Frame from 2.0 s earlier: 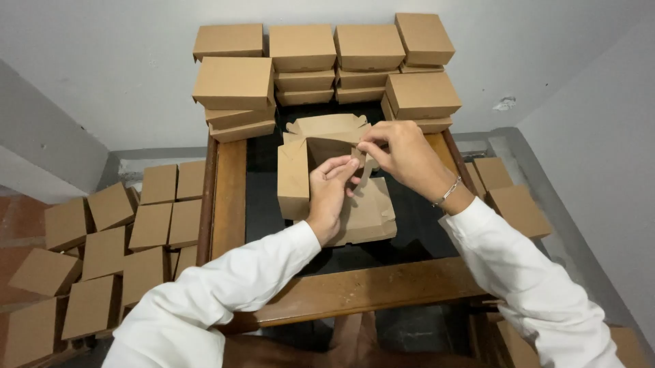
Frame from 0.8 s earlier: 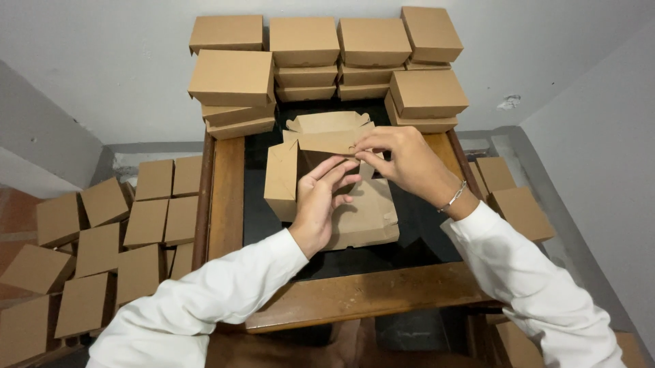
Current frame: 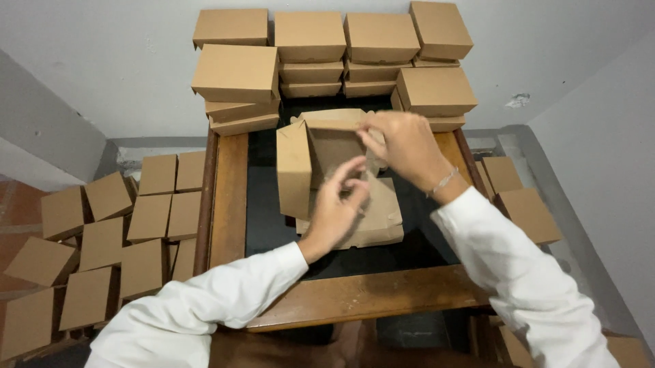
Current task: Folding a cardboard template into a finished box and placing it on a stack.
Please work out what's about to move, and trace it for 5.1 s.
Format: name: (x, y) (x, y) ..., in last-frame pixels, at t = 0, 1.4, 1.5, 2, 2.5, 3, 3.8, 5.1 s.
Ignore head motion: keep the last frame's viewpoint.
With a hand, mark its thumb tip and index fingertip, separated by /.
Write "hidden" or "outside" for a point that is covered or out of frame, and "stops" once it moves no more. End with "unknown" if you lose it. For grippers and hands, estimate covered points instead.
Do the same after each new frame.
brown cardboard clamshell box: (322, 164) (319, 182) (320, 182) (321, 183) (323, 183) (323, 182) (347, 192) (346, 187)
left hand: (367, 186)/(365, 159) (361, 215)/(355, 214) (360, 217)/(354, 215) (359, 217)/(353, 216) (353, 219)/(349, 221) (350, 222)/(348, 223) (359, 236)/(333, 143) (349, 228)/(322, 140)
right hand: (360, 134)/(364, 136) (343, 154)/(342, 154) (343, 154)/(342, 155) (344, 161)/(341, 153) (351, 159)/(344, 157) (349, 159)/(345, 160) (371, 152)/(368, 151) (345, 180)/(331, 150)

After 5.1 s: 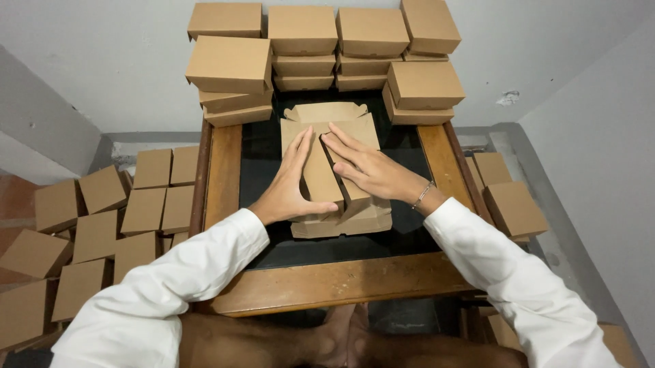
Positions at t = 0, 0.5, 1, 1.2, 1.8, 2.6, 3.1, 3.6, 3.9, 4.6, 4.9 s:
brown cardboard clamshell box: (336, 174) (327, 177) (329, 180) (330, 180) (332, 180) (331, 185) (333, 186) (320, 147) (329, 150) (330, 163) (330, 171)
left hand: (339, 213)/(313, 128) (332, 212)/(312, 131) (332, 194)/(320, 137) (335, 196)/(332, 156) (336, 192)/(330, 158) (314, 150)/(310, 146) (318, 155)/(313, 148) (308, 153)/(286, 132) (320, 172)/(289, 148) (319, 196)/(303, 160) (318, 207)/(310, 147)
right hand: (335, 166)/(322, 138) (334, 171)/(323, 142) (350, 217)/(333, 142) (349, 215)/(335, 140) (352, 212)/(339, 139) (348, 215)/(336, 139) (351, 215)/(334, 141) (359, 137)/(357, 116) (353, 170)/(366, 120) (357, 183)/(355, 156) (353, 193)/(346, 170)

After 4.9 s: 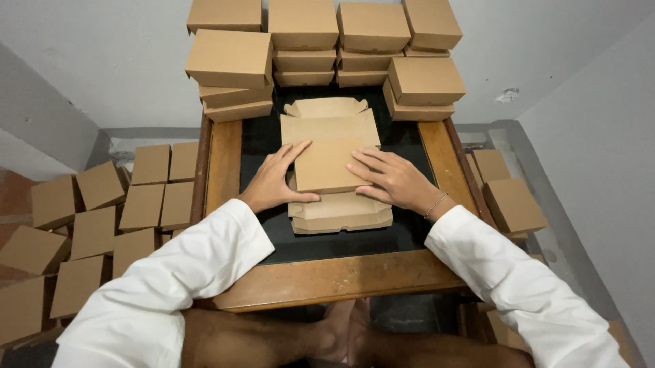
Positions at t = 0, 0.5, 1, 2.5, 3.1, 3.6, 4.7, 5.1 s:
brown cardboard clamshell box: (331, 167) (330, 164) (331, 164) (335, 167) (418, 83) (445, 58) stops
flat cardboard box template: (337, 198) (337, 198) (337, 198) (337, 198) (337, 198) (337, 198) (343, 157) (337, 168)
left hand: (319, 203)/(311, 143) (315, 204)/(308, 144) (315, 204)/(309, 143) (317, 204)/(302, 139) (392, 116)/(375, 66) (433, 88)/(410, 41) (328, 118)/(339, 97) (314, 119)/(327, 116)
right hand: (354, 189)/(347, 166) (313, 196)/(302, 179) (320, 195)/(305, 180) (351, 198)/(351, 153) (440, 110)/(458, 80) (467, 68)/(482, 53) (319, 194)/(320, 157) (319, 196)/(319, 160)

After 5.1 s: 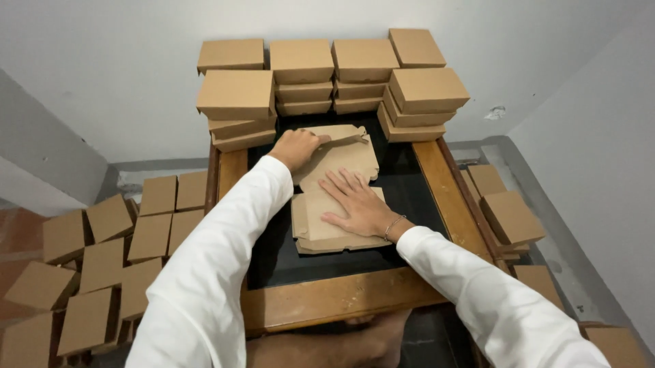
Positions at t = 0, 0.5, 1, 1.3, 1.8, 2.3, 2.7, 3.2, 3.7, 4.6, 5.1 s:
left hand: (312, 145)/(324, 142) (317, 143)/(339, 121) (324, 145)/(339, 130) (322, 145)/(326, 145) (323, 157)/(330, 142) (320, 155)/(322, 136) (309, 154)/(321, 131) (304, 148)/(322, 135) (306, 149)/(322, 137) (325, 156)/(326, 141) (326, 151)/(330, 132)
right hand: (320, 217)/(319, 183) (320, 218)/(319, 182) (321, 216)/(318, 182) (321, 217)/(319, 183) (319, 214)/(319, 183) (325, 165)/(331, 143) (324, 169)/(344, 145) (326, 169)/(350, 143) (312, 172)/(322, 147) (318, 229)/(324, 194) (319, 230)/(318, 198)

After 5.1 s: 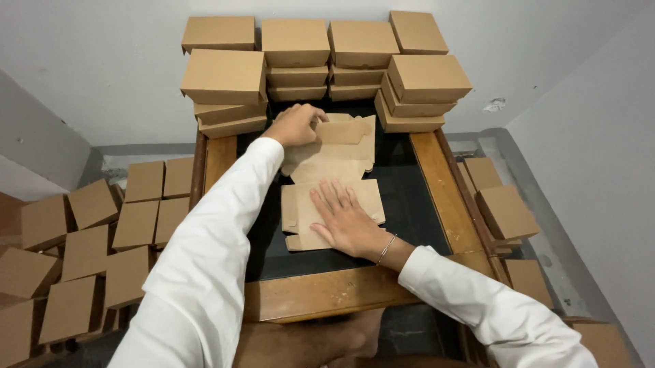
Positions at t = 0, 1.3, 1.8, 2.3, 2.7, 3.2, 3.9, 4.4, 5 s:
flat cardboard box template: (330, 182) (334, 159) (333, 176) (330, 178) stops
left hand: (320, 143)/(325, 122) (314, 118)/(330, 118) (319, 152)/(344, 141) (315, 165)/(344, 147) (320, 172)/(342, 152) (328, 185)/(326, 147) (317, 175)/(314, 146) stops
right hand: (310, 227)/(310, 192) (315, 217)/(310, 185) (309, 216)/(305, 188) (308, 219)/(303, 191) (328, 164)/(328, 140) (336, 171)/(335, 144) (336, 174)/(338, 147) (336, 178)/(340, 147) (335, 179)/(336, 148)

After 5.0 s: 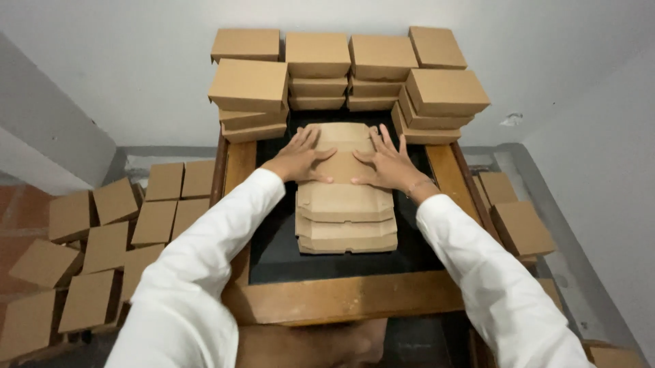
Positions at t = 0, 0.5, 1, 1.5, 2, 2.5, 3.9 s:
left hand: (334, 183)/(336, 151) (338, 184)/(339, 148) (340, 187)/(341, 151) (345, 190)/(333, 146) (353, 173)/(344, 156) (346, 148)/(348, 142) (342, 164)/(351, 162)
right hand: (351, 184)/(353, 154) (349, 180)/(354, 152) (349, 181)/(354, 154) (363, 178)/(373, 157) (329, 209)/(329, 190) (332, 199)/(328, 175) (336, 217)/(333, 209)

